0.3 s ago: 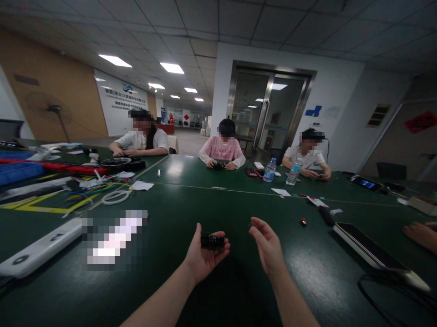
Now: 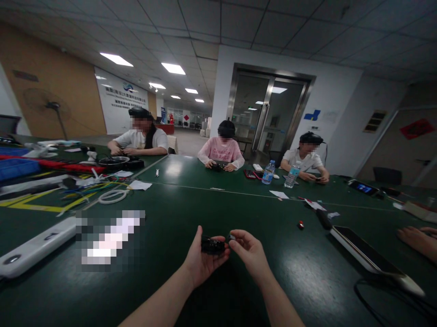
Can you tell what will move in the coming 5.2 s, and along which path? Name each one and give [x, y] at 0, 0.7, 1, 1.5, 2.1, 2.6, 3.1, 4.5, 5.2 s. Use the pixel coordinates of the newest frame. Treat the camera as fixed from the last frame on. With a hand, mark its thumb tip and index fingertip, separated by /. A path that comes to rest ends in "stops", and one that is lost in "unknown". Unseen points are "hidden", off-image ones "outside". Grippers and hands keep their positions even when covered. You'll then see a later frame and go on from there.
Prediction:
right hand: [230, 242]/[230, 233] [215, 261]/[211, 248] [220, 259]/[216, 239] [220, 259]/[215, 239] [222, 255]/[216, 237] [221, 257]/[215, 239] [222, 259]/[216, 238] [222, 253]/[216, 239] [223, 252]/[217, 237]

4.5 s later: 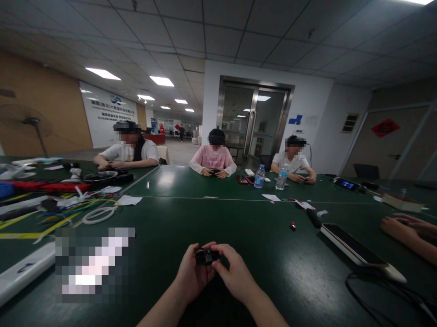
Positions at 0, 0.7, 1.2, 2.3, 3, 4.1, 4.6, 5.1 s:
right hand: [216, 264]/[210, 250] [217, 263]/[211, 247] [218, 262]/[211, 248] [218, 262]/[211, 249] [216, 264]/[208, 251] [214, 267]/[208, 257] [215, 266]/[208, 258] [225, 247]/[223, 239]

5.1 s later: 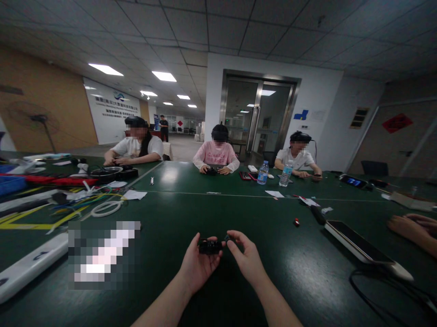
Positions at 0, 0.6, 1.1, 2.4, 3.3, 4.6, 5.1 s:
small metal key ring: [227, 240] [244, 233] [226, 242] hidden hidden hidden hidden
right hand: [229, 241]/[227, 233] [246, 231]/[245, 225] [225, 246]/[224, 236] [222, 255]/[220, 238] [223, 249]/[220, 238] stops

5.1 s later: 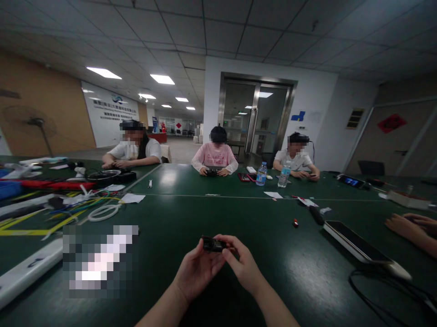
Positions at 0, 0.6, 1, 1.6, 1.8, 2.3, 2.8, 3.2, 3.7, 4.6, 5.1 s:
black car key fob: [214, 244] [214, 246] [216, 247] [213, 248] [213, 248] [214, 250] [211, 248] [211, 248] [212, 249] [212, 254] [212, 253]
right hand: [223, 250]/[218, 239] [223, 251]/[217, 239] [220, 254]/[216, 242] [218, 257]/[213, 246] [218, 257]/[213, 248] [222, 249]/[219, 241] [239, 235]/[237, 226] [245, 232]/[243, 226] [233, 241]/[231, 232] [220, 265]/[212, 258] [219, 263]/[211, 253]

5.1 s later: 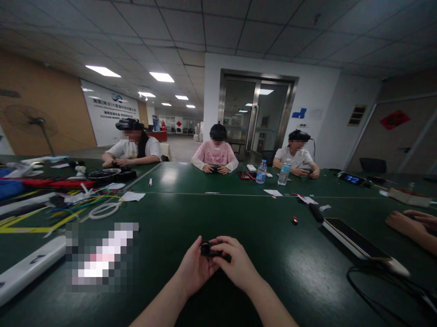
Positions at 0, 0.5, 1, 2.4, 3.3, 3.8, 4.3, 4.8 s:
right hand: [218, 260]/[210, 250] [219, 260]/[212, 242] [220, 260]/[213, 241] [218, 261]/[211, 244] [217, 260]/[213, 246] [218, 259]/[212, 244] [213, 262]/[208, 253] [217, 253]/[212, 247]

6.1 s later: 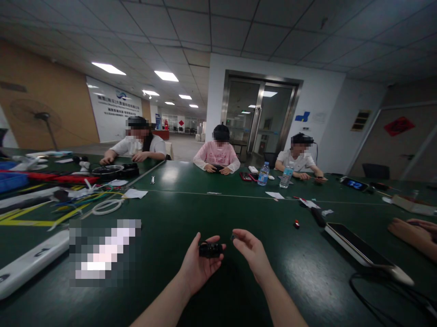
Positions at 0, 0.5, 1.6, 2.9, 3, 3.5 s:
left hand: [205, 233]/[218, 237] [206, 235]/[218, 241] [204, 233]/[219, 241] [208, 241]/[220, 239] stops
right hand: [234, 240]/[233, 231] [216, 259]/[212, 249] [220, 260]/[215, 241] [219, 261]/[214, 250] stops

